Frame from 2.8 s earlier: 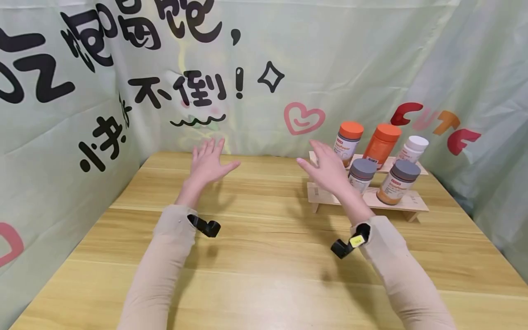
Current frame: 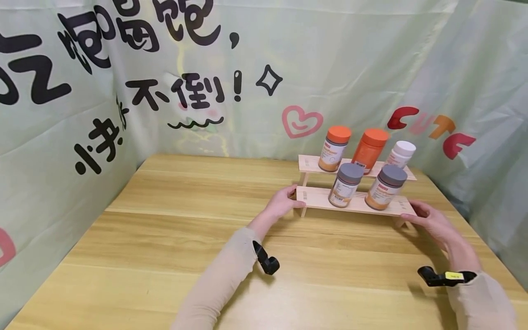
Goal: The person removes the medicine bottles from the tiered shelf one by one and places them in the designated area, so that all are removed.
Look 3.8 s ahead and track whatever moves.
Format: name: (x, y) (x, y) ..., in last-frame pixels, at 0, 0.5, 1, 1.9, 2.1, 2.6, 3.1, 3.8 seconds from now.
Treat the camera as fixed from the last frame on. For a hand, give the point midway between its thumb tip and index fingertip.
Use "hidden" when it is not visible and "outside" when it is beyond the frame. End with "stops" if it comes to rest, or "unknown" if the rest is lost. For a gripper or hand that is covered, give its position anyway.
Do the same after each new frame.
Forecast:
wooden two-tier shelf: (361, 201) (342, 201) (320, 201) (281, 202) (274, 201) (263, 199) stops
small white bottle: (399, 157) (380, 157) (358, 157) (320, 158) (312, 158) (301, 155) stops
all-orange bottle: (370, 150) (350, 150) (327, 151) (288, 153) (280, 152) (269, 150) stops
orange-capped bottle with white label: (334, 148) (314, 149) (292, 149) (252, 150) (246, 149) (235, 147) stops
gray-capped bottle with white label: (346, 185) (326, 185) (303, 187) (263, 187) (255, 187) (245, 184) stops
gray-capped bottle with white label: (385, 187) (366, 187) (344, 188) (304, 188) (296, 188) (285, 185) stops
left hand: (307, 194) (288, 196) (267, 197) (231, 198) (225, 197) (215, 195) unknown
right hand: (409, 208) (392, 207) (372, 207) (339, 209) (332, 208) (320, 205) (316, 203) (331, 170)

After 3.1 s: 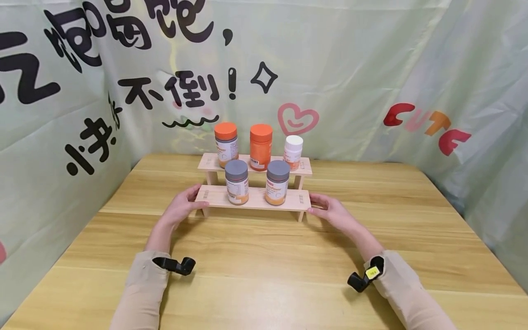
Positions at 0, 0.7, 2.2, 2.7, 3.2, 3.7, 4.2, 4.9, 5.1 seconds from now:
small white bottle: (293, 152) (293, 152) (296, 154) (330, 146) (353, 161) (349, 179) (344, 182) stops
right hand: (313, 202) (327, 168) (302, 151) (337, 144) (361, 158) (356, 176) (353, 180) (355, 177) (358, 174)

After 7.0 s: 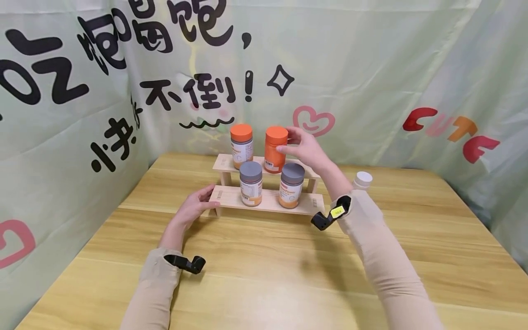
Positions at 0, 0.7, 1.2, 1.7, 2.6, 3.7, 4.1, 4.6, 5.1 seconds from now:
all-orange bottle: (276, 149) (274, 150) (290, 143) (327, 143) (397, 159) (385, 187) stops
right hand: (284, 138) (280, 140) (297, 134) (339, 131) (410, 149) (396, 179) (398, 180) (408, 172) (403, 157)

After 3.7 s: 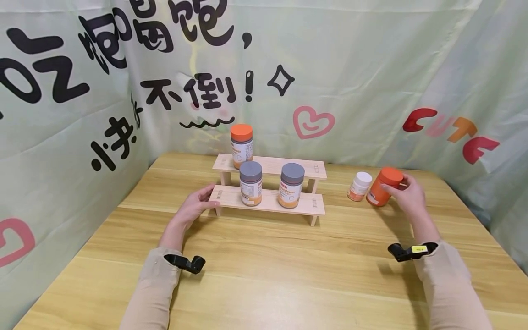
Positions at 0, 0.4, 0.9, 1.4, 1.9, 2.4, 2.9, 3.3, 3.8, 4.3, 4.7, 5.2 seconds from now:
orange-capped bottle with white label: (242, 147) (242, 147) (242, 147) (242, 147) (242, 147) (242, 147) (242, 147) (242, 147) (243, 147) (242, 147) (251, 144) (267, 143)
right hand: (396, 180) (397, 180) (407, 172) (403, 157) (363, 141) (311, 135) (279, 134) (260, 133) (248, 135) (246, 136) (255, 134) (271, 130)

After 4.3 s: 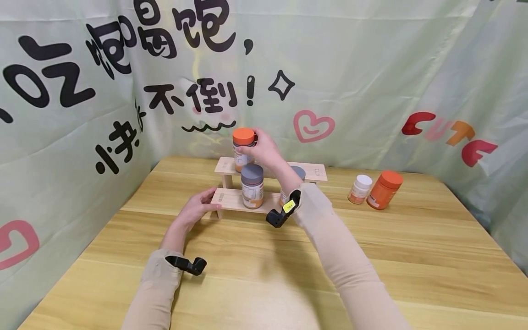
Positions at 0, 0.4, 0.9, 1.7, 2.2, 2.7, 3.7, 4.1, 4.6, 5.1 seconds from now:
orange-capped bottle with white label: (243, 150) (252, 148) (267, 147) (302, 144) (331, 141) (360, 145) (418, 155) (435, 158) (431, 173) (421, 186)
right hand: (247, 139) (256, 138) (272, 133) (309, 131) (338, 130) (369, 133) (431, 142) (449, 146) (446, 163) (435, 177)

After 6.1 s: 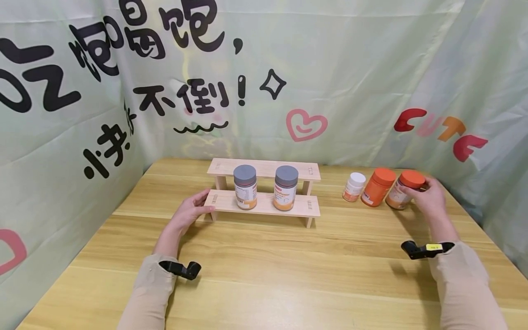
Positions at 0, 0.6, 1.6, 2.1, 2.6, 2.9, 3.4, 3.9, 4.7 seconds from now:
right hand: (415, 183) (426, 179) (414, 166) (382, 165) (346, 170) (327, 174) (304, 181) (293, 184) (292, 183)

